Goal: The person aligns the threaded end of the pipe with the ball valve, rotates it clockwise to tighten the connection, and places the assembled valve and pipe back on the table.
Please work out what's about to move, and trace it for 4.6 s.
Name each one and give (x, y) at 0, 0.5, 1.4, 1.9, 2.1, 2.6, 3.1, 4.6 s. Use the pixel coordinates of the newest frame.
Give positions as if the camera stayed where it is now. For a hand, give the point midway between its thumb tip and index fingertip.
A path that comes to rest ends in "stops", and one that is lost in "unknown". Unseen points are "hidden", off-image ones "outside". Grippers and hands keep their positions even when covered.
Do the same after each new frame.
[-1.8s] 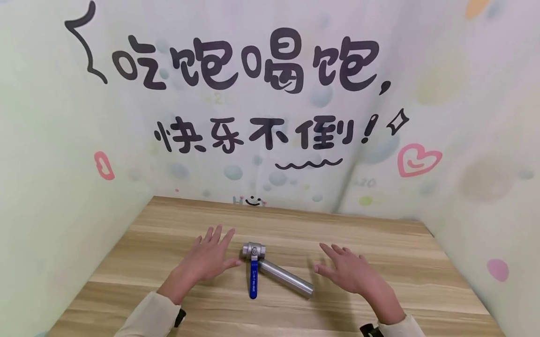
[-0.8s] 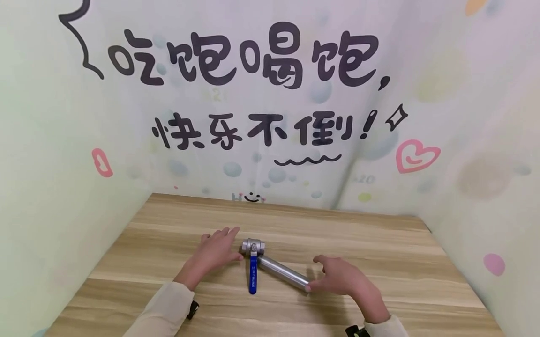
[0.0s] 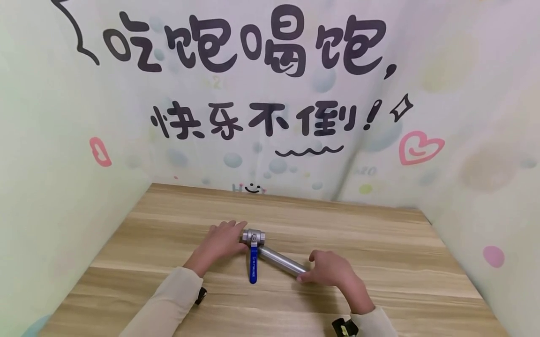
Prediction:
ball valve with blue handle: (254, 242) (255, 241) (257, 242) (258, 242) (259, 242) (260, 244) (257, 235) (251, 224)
threaded steel pipe: (284, 262) (284, 260) (287, 260) (288, 259) (285, 257) (284, 256) (284, 248) (293, 220)
left hand: (247, 235) (250, 236) (251, 243) (253, 239) (256, 236) (257, 237) (253, 229) (248, 216)
right hand: (304, 270) (300, 273) (302, 272) (301, 269) (299, 266) (299, 253) (304, 244) (312, 217)

